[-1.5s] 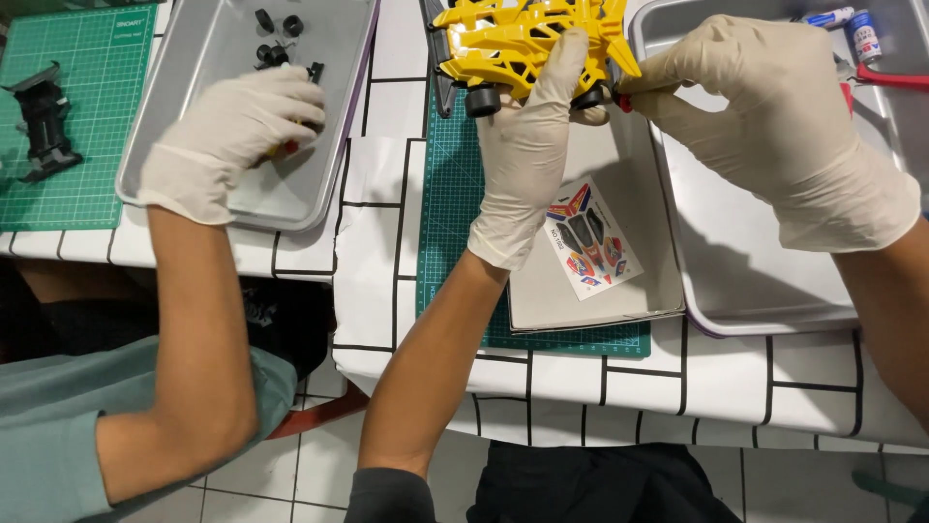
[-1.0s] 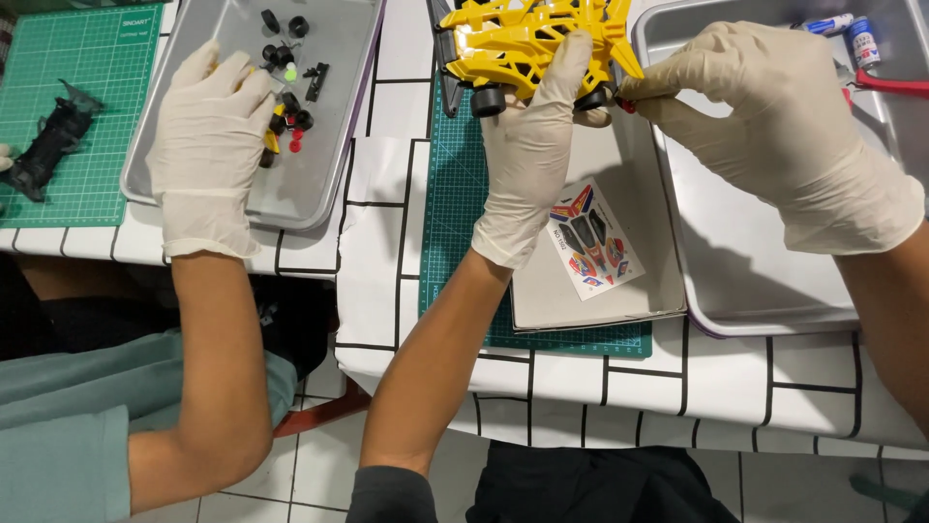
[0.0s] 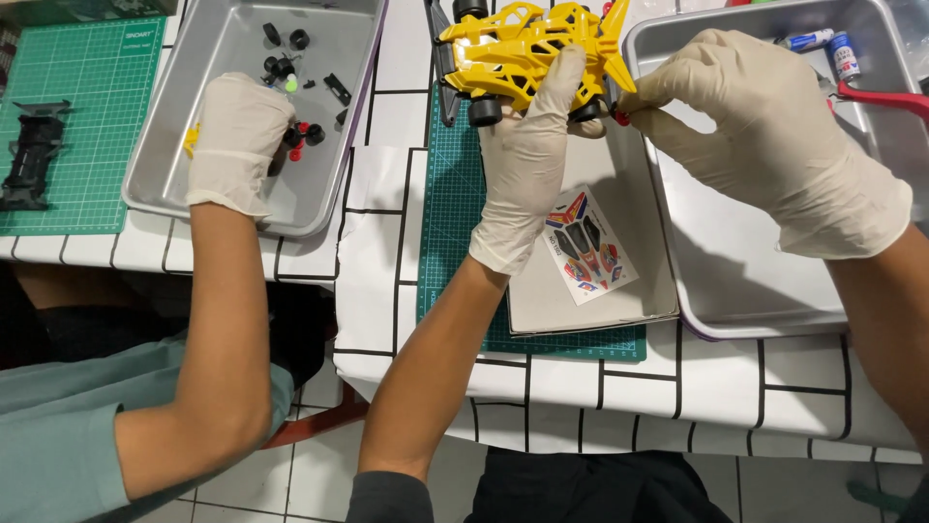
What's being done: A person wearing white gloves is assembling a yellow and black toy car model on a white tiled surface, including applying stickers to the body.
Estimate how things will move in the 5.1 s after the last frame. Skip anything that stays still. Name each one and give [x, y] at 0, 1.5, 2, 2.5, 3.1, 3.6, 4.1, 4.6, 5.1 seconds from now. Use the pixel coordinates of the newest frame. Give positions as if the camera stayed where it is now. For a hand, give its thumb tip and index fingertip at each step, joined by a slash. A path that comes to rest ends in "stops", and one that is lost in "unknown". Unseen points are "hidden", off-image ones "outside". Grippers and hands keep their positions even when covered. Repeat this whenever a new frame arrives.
yellow and black toy car: [525, 61] [534, 57] [532, 60] [539, 52] [542, 58] [541, 48] [542, 49] [477, 37] [490, 28]
small red roller: [621, 116] [629, 119] [625, 122] [637, 117] [640, 118] [640, 109] [639, 115] [580, 79] [574, 86]
small red roller: hidden hidden hidden hidden hidden hidden hidden [601, 116] [625, 101]
left hand: [573, 80]/[576, 52] [592, 97]/[590, 48] [576, 82]/[586, 61] [586, 84]/[593, 51] [586, 99]/[593, 53] [584, 97]/[596, 49] [585, 84]/[586, 50] [518, 37]/[526, 23] [523, 49]/[529, 13]
right hand: [645, 110]/[640, 102] [652, 116]/[657, 94] [659, 110]/[671, 88] [659, 115]/[669, 89] [664, 115]/[669, 87] [659, 115]/[670, 90] [665, 119]/[670, 89] [659, 114]/[647, 93] [607, 113]/[614, 108]

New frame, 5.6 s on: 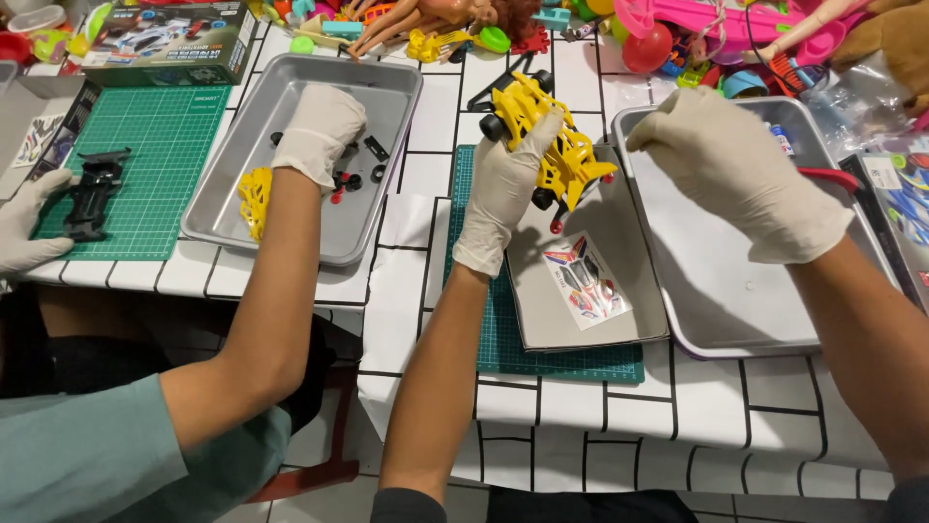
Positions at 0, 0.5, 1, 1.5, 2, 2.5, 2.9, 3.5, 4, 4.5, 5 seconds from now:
yellow and black toy car: [544, 142] [606, 204] [605, 210] [604, 201] [603, 196] [494, 101] [520, 88] [563, 100] [634, 132] [643, 158] [645, 162]
small red roller: [556, 227] [562, 277] [562, 281] [563, 276] [567, 276] [565, 146] [591, 112] [623, 127] hidden hidden hidden
small red roller: [631, 151] [654, 138] [656, 140] [650, 127] [643, 119] [423, 58] [442, 68] [492, 69] hidden hidden hidden
small red roller: hidden hidden hidden hidden hidden hidden hidden hidden [601, 92] [632, 119] [636, 126]
left hand: [553, 125]/[560, 117] [627, 201]/[624, 200] [624, 209]/[626, 202] [620, 199]/[624, 192] [613, 188]/[618, 175] [474, 104]/[496, 96] [511, 120]/[523, 95] [489, 103]/[533, 77] [593, 132]/[619, 94] [618, 163]/[634, 105] [627, 169]/[637, 118]
right hand: [651, 147]/[638, 144] [664, 147]/[661, 122] [663, 143]/[658, 125] [673, 138]/[679, 121] [680, 129]/[677, 115] [599, 187]/[608, 178] [589, 172]/[605, 172] [673, 110]/[680, 90] [632, 115]/[645, 91] [646, 136]/[664, 113] [641, 142]/[658, 116]

